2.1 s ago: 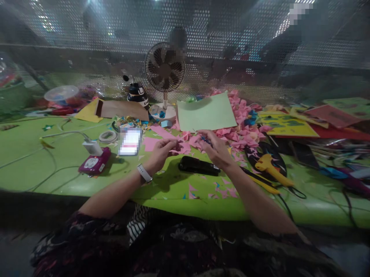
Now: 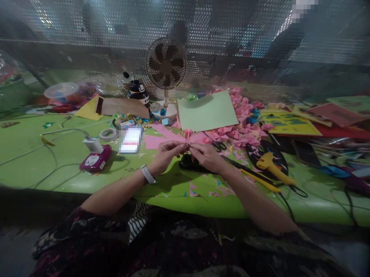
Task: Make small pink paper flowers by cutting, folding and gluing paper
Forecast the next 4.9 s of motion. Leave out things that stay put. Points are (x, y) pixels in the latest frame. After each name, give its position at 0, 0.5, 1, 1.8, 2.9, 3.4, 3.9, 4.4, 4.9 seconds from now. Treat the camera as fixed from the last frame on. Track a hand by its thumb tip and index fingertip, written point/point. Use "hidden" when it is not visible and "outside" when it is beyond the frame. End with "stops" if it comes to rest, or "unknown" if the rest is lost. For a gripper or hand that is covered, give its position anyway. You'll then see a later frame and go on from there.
thin pink paper strip: (188, 145) (181, 139) (182, 140) (183, 138) (182, 139) (183, 139) stops
left hand: (186, 145)/(186, 146) (181, 138)/(178, 144) (181, 138)/(177, 145) (181, 139)/(180, 140) (182, 139)/(181, 141) (182, 139)/(180, 143) (183, 141)/(181, 142) stops
right hand: (189, 148)/(189, 156) (186, 150)/(180, 145) (186, 150)/(181, 144) (189, 146)/(182, 141) stops

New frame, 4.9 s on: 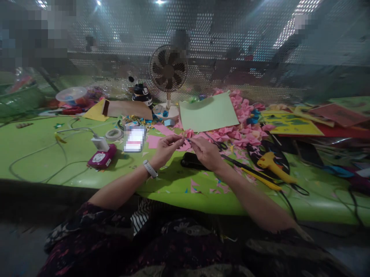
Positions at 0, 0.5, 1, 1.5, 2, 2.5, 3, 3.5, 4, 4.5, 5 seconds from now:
right hand: (191, 144)/(185, 138) (189, 145)/(184, 140) (188, 146)/(184, 141) (189, 146)/(184, 141) (189, 145)/(185, 143) (188, 147)/(183, 146) (189, 147)/(183, 145) (188, 147)/(183, 142) (187, 147)/(184, 141) (189, 146)/(184, 143) (191, 145)/(185, 144)

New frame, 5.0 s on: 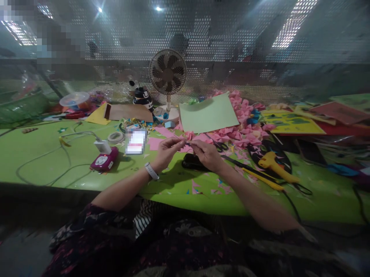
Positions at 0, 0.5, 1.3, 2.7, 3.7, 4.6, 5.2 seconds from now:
dark pen-like rolling tool: (195, 146) (195, 146) (195, 147) (195, 147) (202, 146) (203, 146) (200, 148)
right hand: (191, 146)/(186, 145) (189, 147)/(184, 145) (189, 147)/(185, 146) (189, 147)/(185, 146) (189, 150)/(190, 152) (194, 141)/(195, 150) (192, 144)/(194, 152)

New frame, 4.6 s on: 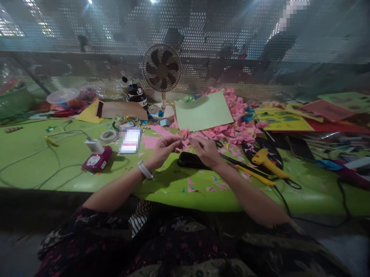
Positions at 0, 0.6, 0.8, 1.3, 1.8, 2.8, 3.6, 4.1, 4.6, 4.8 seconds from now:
dark pen-like rolling tool: (198, 144) (195, 146) (196, 146) (195, 147) (195, 147) (194, 147) (189, 147) (189, 144) stops
left hand: (183, 142)/(183, 141) (184, 145)/(184, 142) (183, 145)/(184, 142) (184, 145)/(184, 144) (184, 144)/(184, 144) (184, 144)/(183, 143) (179, 137)/(175, 143) (180, 139)/(177, 140) (180, 139)/(177, 143) (180, 140)/(178, 141)
right hand: (189, 139)/(190, 148) (187, 142)/(189, 150) (186, 142)/(190, 151) (186, 143)/(189, 152) (188, 145)/(186, 150) (189, 145)/(184, 149) (183, 148)/(180, 141) (185, 144)/(180, 140) stops

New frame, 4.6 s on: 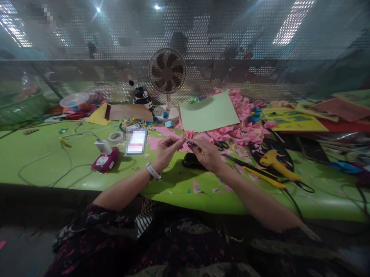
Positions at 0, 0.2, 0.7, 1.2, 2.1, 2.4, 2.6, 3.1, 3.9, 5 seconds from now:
dark pen-like rolling tool: (195, 145) (194, 143) (194, 144) (196, 145) (197, 145) (197, 145) (197, 146) (197, 146) (207, 136) (212, 136)
thin pink paper strip: (186, 138) (186, 139) (186, 139) (187, 140) (188, 140) (189, 141) (189, 142) (188, 141) (172, 129) (183, 147)
left hand: (185, 140)/(182, 144) (186, 140)/(184, 141) (185, 139)/(182, 141) (185, 140)/(182, 142) (186, 144)/(186, 142) (187, 144)/(186, 143) (187, 145)/(186, 144) (186, 143)/(185, 143) (173, 128)/(170, 131) (184, 147)/(183, 147)
right hand: (189, 146)/(185, 141) (190, 145)/(185, 141) (191, 144)/(186, 142) (191, 145)/(187, 143) (192, 145)/(187, 143) (191, 147)/(186, 144) (191, 147)/(187, 144) (190, 146)/(187, 145) (200, 138)/(199, 139) (214, 142)/(213, 140)

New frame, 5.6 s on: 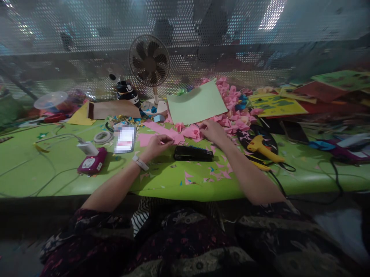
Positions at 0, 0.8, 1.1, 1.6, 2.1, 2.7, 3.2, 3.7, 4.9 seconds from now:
small pink paper flower: (195, 133) (195, 133) (198, 131) (180, 138) stops
right hand: (202, 130)/(200, 129) (207, 131)/(208, 131) (204, 130)/(202, 130) (183, 136)/(180, 132) (183, 136)/(177, 133) (182, 140)/(175, 135) (181, 141)/(175, 140) (183, 142)/(176, 138) (197, 143)/(196, 145)

